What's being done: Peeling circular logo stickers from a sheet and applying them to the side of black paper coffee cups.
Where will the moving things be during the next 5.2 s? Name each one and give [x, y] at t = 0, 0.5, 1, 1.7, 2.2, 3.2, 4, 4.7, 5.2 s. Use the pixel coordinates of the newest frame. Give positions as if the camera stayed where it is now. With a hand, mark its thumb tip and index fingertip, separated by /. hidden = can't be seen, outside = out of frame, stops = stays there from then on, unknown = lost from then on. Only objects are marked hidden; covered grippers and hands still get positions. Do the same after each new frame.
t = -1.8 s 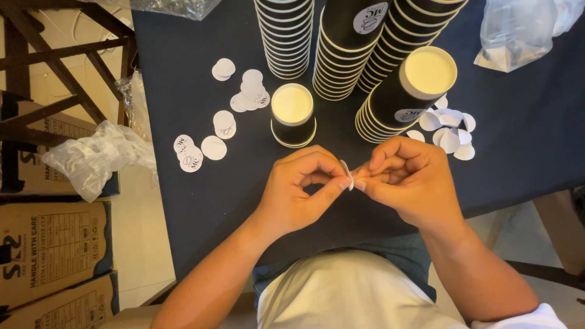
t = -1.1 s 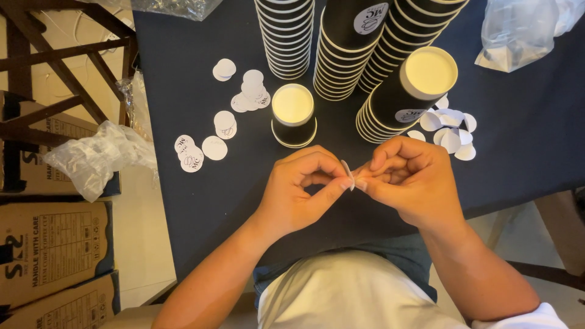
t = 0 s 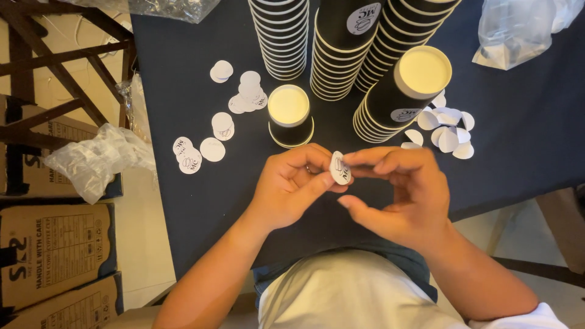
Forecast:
round white MC logo sticker: [340, 168] [347, 171] [346, 162] [342, 155] [342, 155] [341, 161] [348, 172] [340, 151] [363, 119]
black paper coffee cup: [290, 113] [290, 113] [290, 113] [290, 113] [290, 113] [290, 113] [290, 113] [337, 172] [343, 157]
short stack of black paper cups: [292, 137] [292, 137] [292, 137] [292, 137] [292, 137] [292, 137] [292, 137] [332, 185] [327, 167]
left hand: [336, 174]/[337, 177] [341, 176]/[338, 173] [341, 172]/[336, 168] [339, 166]/[334, 154] [339, 165]/[336, 159] [334, 165]/[333, 167] [330, 152]/[297, 127] [341, 204]/[343, 143] [341, 190]/[332, 136]
right hand: [341, 201]/[382, 172] [358, 170]/[395, 125] [354, 165]/[386, 109] [349, 165]/[380, 113] [345, 165]/[371, 116] [342, 163]/[368, 130] [352, 166]/[338, 156] [345, 150]/[345, 155] [372, 113]/[357, 121]

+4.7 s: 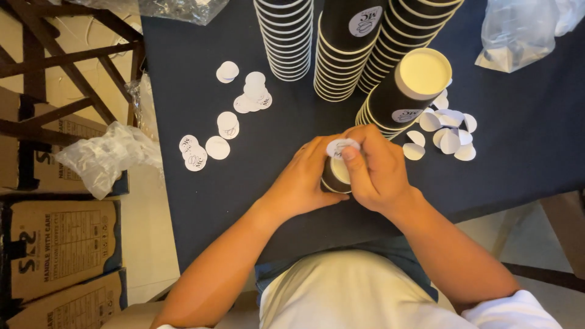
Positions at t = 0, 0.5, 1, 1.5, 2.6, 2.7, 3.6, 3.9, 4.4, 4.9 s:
round white MC logo sticker: [342, 148] [365, 116] [452, 94] [444, 95] [374, 157] [382, 157] [346, 167] [341, 166] [339, 163] [336, 161]
black paper coffee cup: [339, 170] [345, 153] [376, 134] [359, 154] [327, 155] [327, 153] [328, 149] [328, 149] stops
short stack of black paper cups: [335, 183] [329, 165] [315, 124] [296, 111] stops
left hand: [342, 202]/[345, 141] [343, 188]/[335, 135] [331, 149]/[299, 114] [329, 184]/[310, 134] [329, 185]/[311, 124] [330, 184]/[315, 125] [319, 151]/[317, 121] [324, 156]/[318, 121] [332, 167]/[316, 120] [333, 165]/[314, 121]
right hand: [346, 147]/[347, 152] [373, 110]/[359, 118] [471, 94]/[451, 94] [457, 91]/[432, 108] [389, 157]/[379, 163] [395, 154]/[381, 160] [350, 161]/[354, 149] [349, 158]/[356, 156] [347, 156]/[354, 154] [346, 155]/[353, 154]

